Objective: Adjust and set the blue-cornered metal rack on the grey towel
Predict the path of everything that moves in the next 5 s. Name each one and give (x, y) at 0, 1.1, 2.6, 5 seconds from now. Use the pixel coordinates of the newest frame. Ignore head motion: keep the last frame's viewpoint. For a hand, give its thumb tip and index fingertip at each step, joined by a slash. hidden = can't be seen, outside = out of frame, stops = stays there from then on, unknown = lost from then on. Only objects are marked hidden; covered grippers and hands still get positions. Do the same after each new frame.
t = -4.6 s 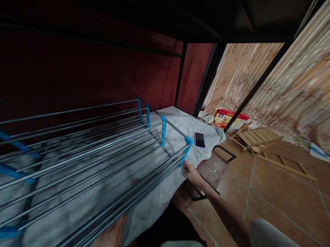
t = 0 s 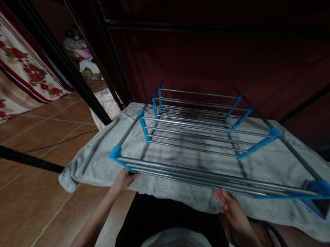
right hand: (223, 196)/(223, 193) (257, 205)/(264, 202) (248, 192)/(251, 193) unknown

